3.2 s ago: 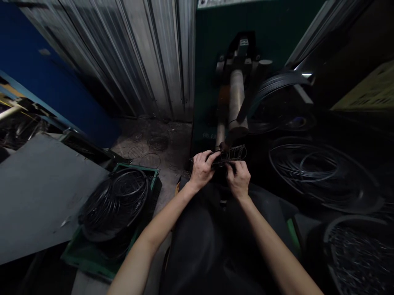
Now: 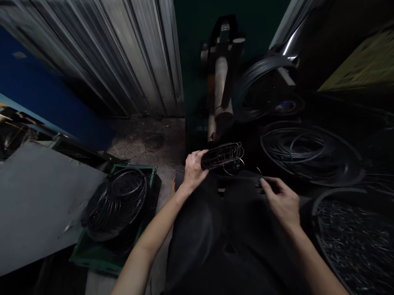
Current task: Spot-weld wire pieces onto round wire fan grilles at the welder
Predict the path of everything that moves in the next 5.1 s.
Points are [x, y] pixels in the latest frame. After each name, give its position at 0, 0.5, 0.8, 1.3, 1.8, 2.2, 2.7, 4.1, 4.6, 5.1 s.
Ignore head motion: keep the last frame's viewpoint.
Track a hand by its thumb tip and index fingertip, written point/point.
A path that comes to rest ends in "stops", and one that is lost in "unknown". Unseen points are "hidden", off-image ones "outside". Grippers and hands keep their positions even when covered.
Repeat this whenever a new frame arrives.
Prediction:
round wire fan grille: [219, 157] [215, 157] [215, 155] [216, 150] [216, 147] [215, 148] [215, 149] [218, 158] [211, 156] [214, 160]
short bent wire piece: [259, 171] [216, 159] [216, 158] [217, 154] [218, 150] [216, 150] [215, 151] hidden hidden hidden
short bent wire piece: hidden hidden hidden hidden hidden hidden hidden hidden [284, 186] [221, 164]
left hand: [202, 168]/[206, 152] [204, 167]/[209, 153] [203, 165]/[209, 151] [203, 161]/[210, 148] [206, 156]/[210, 144] [205, 156]/[210, 144] [205, 158]/[208, 146] [201, 170]/[201, 153] [202, 169]/[211, 161] [205, 170]/[209, 157]
right hand: [258, 181]/[258, 181] [219, 160]/[217, 160] [217, 161]/[216, 159] [218, 157]/[217, 155] [219, 153]/[218, 152] [219, 153]/[218, 153] [218, 154]/[216, 152] [341, 241]/[355, 250] [286, 195]/[284, 194] [221, 166]/[221, 166]

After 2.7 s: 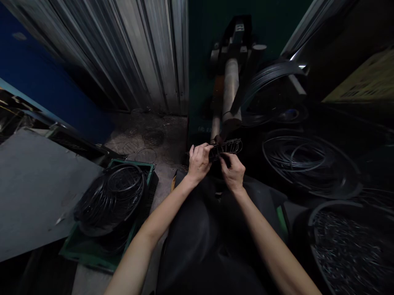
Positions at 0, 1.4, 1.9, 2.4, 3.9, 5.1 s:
round wire fan grille: [219, 151] [221, 161] [215, 158] [218, 163] [218, 151] [219, 150]
short bent wire piece: hidden hidden [287, 194] [225, 168] [222, 155] [221, 153]
left hand: [208, 159]/[213, 148] [203, 171]/[205, 155] [204, 171]/[215, 164] [207, 171]/[213, 159] [210, 160]/[213, 149] [211, 157]/[211, 147]
right hand: [222, 157]/[220, 155] [338, 253]/[351, 262] [289, 204]/[286, 202] [225, 169]/[225, 169] [222, 157]/[221, 156] [221, 156]/[221, 155]

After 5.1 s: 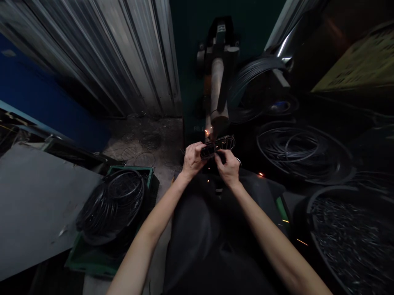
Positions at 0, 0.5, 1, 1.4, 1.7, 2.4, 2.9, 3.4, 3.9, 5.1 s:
round wire fan grille: [213, 147] [210, 150] [220, 173] [227, 179] [224, 177] [221, 179] [227, 183] [226, 184] [219, 171] [211, 152]
short bent wire piece: hidden hidden hidden hidden hidden hidden [266, 212] [257, 209] [228, 171] [214, 152]
left hand: [206, 156]/[205, 146] [199, 161]/[191, 149] [210, 182]/[207, 165] [220, 188]/[222, 169] [212, 184]/[207, 166] [206, 184]/[199, 168] [218, 195]/[215, 167] [212, 190]/[215, 170] [212, 180]/[217, 164] [202, 161]/[209, 148]
right hand: [215, 153]/[215, 152] [321, 212]/[322, 214] [324, 229]/[332, 238] [351, 225]/[346, 221] [340, 226]/[353, 233] [346, 225]/[348, 225] [268, 219]/[266, 208] [261, 208]/[256, 204] [228, 173]/[229, 174] [216, 155]/[216, 155]

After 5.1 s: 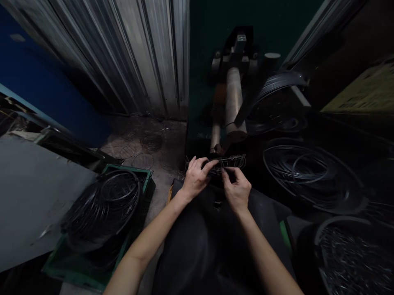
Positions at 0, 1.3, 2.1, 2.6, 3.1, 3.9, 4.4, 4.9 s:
round wire fan grille: [218, 166] [222, 160] [216, 180] [227, 188] [238, 196] [231, 205] [227, 188] [220, 168]
short bent wire piece: hidden hidden hidden hidden hidden [237, 210] [226, 190] [223, 171]
left hand: [206, 173]/[216, 161] [212, 167]/[216, 155] [208, 187]/[205, 170] unknown
right hand: [223, 170]/[223, 170] [224, 166]/[223, 164] [328, 260]/[338, 276] [330, 258]/[339, 258] outside [237, 211]/[240, 213] [228, 194]/[228, 193] [223, 175]/[223, 174]

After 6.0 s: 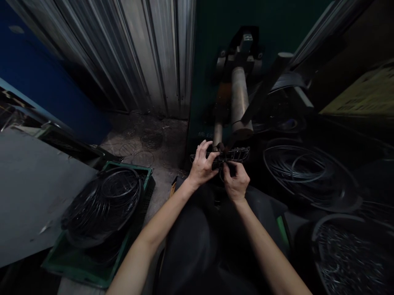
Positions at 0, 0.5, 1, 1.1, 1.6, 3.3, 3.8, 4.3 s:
round wire fan grille: [222, 157] [219, 157] [227, 158] [229, 161] [237, 199] [217, 244] [222, 239] [248, 227]
left hand: [216, 166]/[219, 154] [216, 166]/[219, 154] [217, 165]/[219, 152] [218, 171]/[218, 156] [206, 205]/[186, 175] [221, 212]/[243, 211] [225, 222]/[234, 212] [204, 198]/[207, 191]
right hand: [226, 164]/[225, 164] [226, 165]/[224, 163] [252, 178]/[251, 171] [287, 197]/[284, 190] [305, 209]/[294, 200] [260, 192]/[253, 163] [261, 188]/[250, 184] [273, 191]/[276, 200]

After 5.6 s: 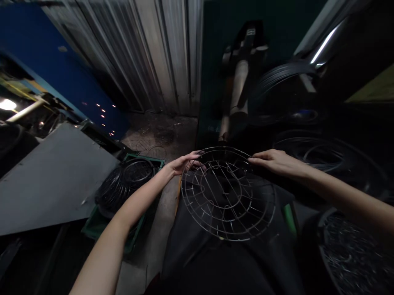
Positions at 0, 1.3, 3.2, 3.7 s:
round wire fan grille: [227, 193] [230, 189] [242, 168] [242, 164]
left hand: [199, 157]/[206, 152] [191, 161]/[196, 155] [198, 136]/[203, 138] [197, 133]/[201, 134]

